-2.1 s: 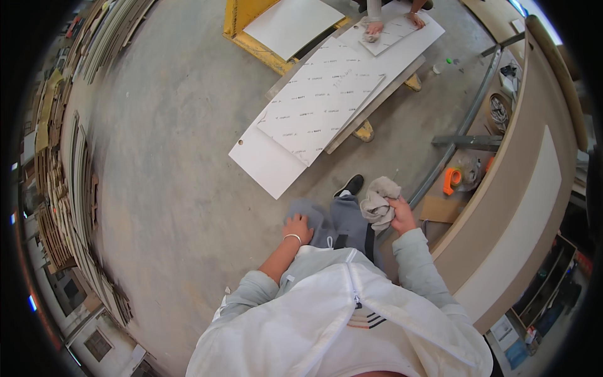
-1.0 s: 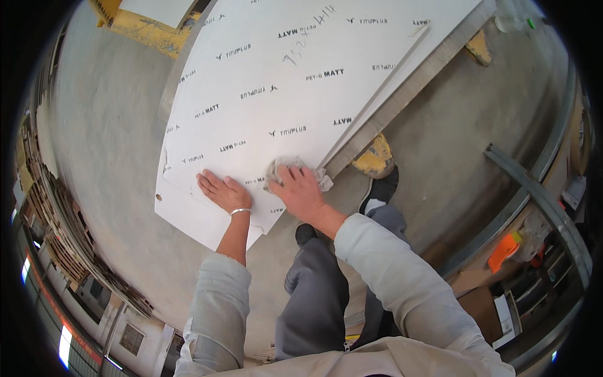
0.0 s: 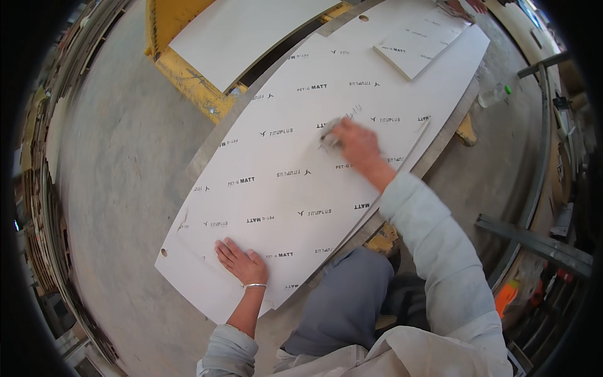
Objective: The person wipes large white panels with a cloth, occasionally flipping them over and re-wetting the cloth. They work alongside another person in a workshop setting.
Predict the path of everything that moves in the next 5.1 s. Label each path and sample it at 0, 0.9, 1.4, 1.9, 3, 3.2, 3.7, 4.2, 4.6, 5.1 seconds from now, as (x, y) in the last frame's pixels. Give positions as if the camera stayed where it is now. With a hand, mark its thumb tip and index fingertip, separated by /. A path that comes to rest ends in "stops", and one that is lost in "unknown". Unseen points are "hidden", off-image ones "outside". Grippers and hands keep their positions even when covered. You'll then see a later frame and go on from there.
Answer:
grey wiping cloth: (334, 135) (330, 146) (357, 106) (368, 168) (381, 207) (370, 219) (385, 247) (377, 239) (374, 271) (365, 279)
right hand: (341, 139)/(332, 135) (343, 140)/(336, 135) (358, 110)/(352, 103) (375, 155)/(366, 145) (390, 193)/(372, 186) (378, 211)/(369, 195) (422, 235)/(424, 226) (391, 255)/(377, 228) (388, 251)/(370, 243) (388, 283)/(371, 265)

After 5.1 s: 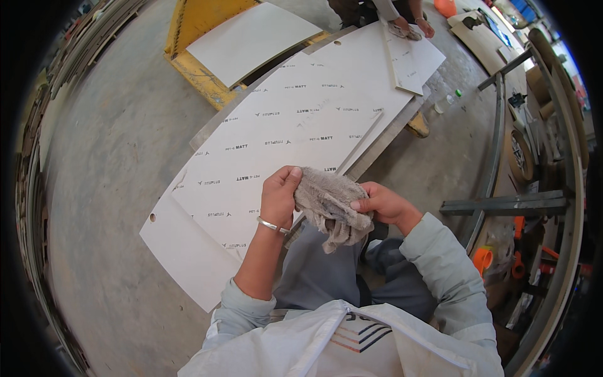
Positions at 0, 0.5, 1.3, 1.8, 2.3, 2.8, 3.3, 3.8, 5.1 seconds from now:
grey wiping cloth: (333, 205) (350, 186) (354, 195) (362, 166) (343, 147) (347, 156) (419, 149) (468, 90) (426, 185)
clear plastic bottle with green cap: (447, 102) (447, 102) (447, 102) (447, 102) (447, 102) (447, 102) (447, 102) (447, 102) (387, 184)
left hand: (298, 166)/(307, 172) (327, 191)/(320, 172) (347, 197)/(338, 181) (306, 210)/(300, 194) (286, 229)/(288, 212) (284, 229)/(288, 214) (332, 183)/(339, 162) (356, 160)/(355, 136) (396, 191)/(395, 168)
right hand: (352, 204)/(337, 197) (356, 189)/(349, 177) (357, 189)/(349, 184) (361, 177)/(363, 160) (346, 159)/(339, 146) (352, 164)/(342, 155) (422, 141)/(427, 140) (465, 95)/(468, 87) (433, 183)/(425, 175)

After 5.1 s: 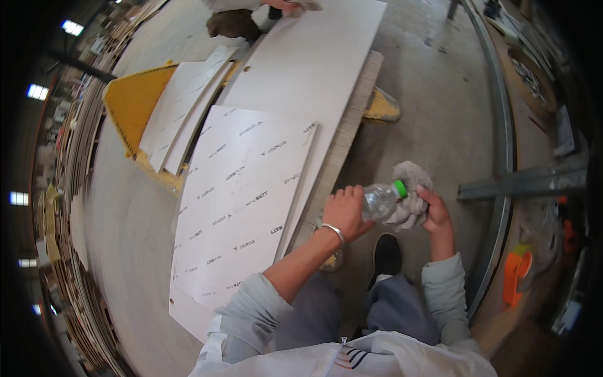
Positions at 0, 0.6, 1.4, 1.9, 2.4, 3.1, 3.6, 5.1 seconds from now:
grey wiping cloth: (411, 195) (395, 194) (407, 202) (432, 201) (330, 155) (257, 138) (264, 169) (197, 194)
clear plastic bottle with green cap: (369, 203) (338, 173) (366, 179) (394, 169) (398, 162) stops
left hand: (370, 221)/(358, 192) (348, 171)/(355, 163) (367, 176)/(371, 172) (399, 185)/(390, 158) (254, 274)/(243, 260) (239, 292)/(219, 283) (238, 294)/(219, 285) (244, 294)/(222, 285)
right hand: (418, 189)/(407, 179) (402, 191)/(398, 179) (416, 202)/(411, 185) (451, 196)/(436, 186) (332, 158)/(328, 140) (263, 165)/(251, 160) (277, 175)/(258, 169) (199, 201)/(190, 203)

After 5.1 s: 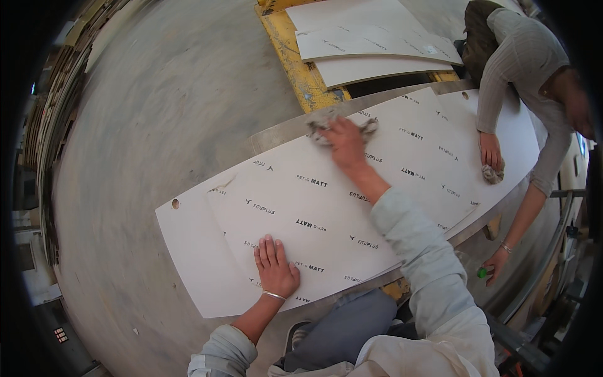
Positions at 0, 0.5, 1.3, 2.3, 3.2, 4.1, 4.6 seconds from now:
grey wiping cloth: (337, 130) (336, 127) (230, 188) (296, 153) (228, 228) (233, 213) (301, 276)
left hand: (291, 265)/(276, 241) (298, 263)/(282, 239) (310, 259)/(293, 234) unknown
right hand: (331, 138)/(319, 129) (334, 136)/(319, 126) (238, 202)/(222, 199) (308, 162)/(292, 152) (241, 230)/(225, 236) (245, 216)/(227, 217) (315, 286)/(299, 287)

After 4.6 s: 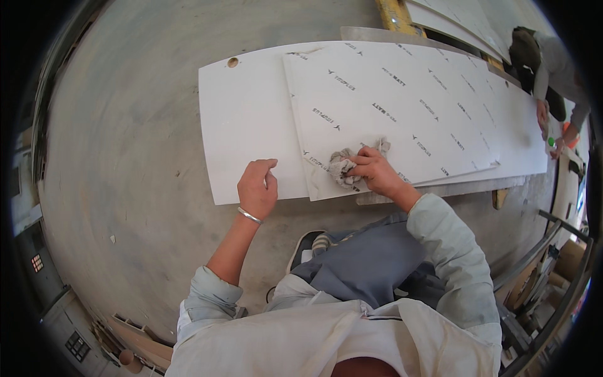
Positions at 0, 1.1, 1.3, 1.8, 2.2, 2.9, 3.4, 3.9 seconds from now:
grey wiping cloth: (351, 166) (445, 168) (487, 170) (483, 186) (474, 200) (460, 185) (465, 204) (456, 219)
white panel with printed film: (391, 118) (391, 118) (391, 118) (391, 118) (431, 99) (360, 64) (308, 70) (337, 102)
left hand: (269, 176)/(275, 165) (308, 201)/(325, 172) (314, 188)/(331, 162) (313, 183)/(331, 161) (330, 213)/(352, 172) (186, 247)/(196, 204) (238, 42)/(225, 61) (291, 44)/(275, 56)
right hand: (361, 181)/(346, 177) (434, 187)/(428, 179) (482, 176)/(481, 164) (482, 185)/(490, 179) (472, 203)/(478, 194) (458, 190)/(461, 176) (460, 211)/(467, 198) (449, 228)/(456, 216)

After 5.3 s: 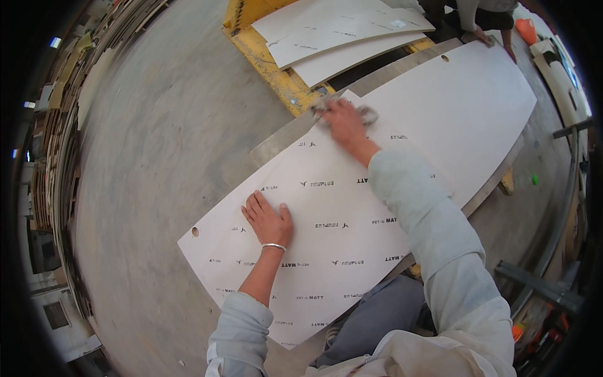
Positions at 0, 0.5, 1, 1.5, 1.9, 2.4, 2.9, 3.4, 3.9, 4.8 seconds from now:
grey wiping cloth: (339, 110) (328, 177) (346, 120) (266, 192) (237, 233) (254, 309) (244, 227) (261, 313) (280, 327) (245, 298)
left hand: (282, 206)/(257, 192) (280, 207)/(260, 191) (305, 256)/(289, 236) (320, 299)/(305, 281) (331, 300)/(319, 280) (336, 292)/(316, 275) (340, 292)/(326, 275) (335, 290)/(318, 275) (336, 287)/(316, 274) (229, 278)/(223, 263)
right hand: (329, 125)/(318, 118) (336, 184)/(329, 180) (344, 133)/(328, 121) (272, 197)/(264, 194) (242, 240)/(233, 238) (260, 316)/(259, 313) (252, 247)/(239, 245) (265, 316)/(264, 319) (284, 331)/(284, 331) (255, 306)/(250, 308)

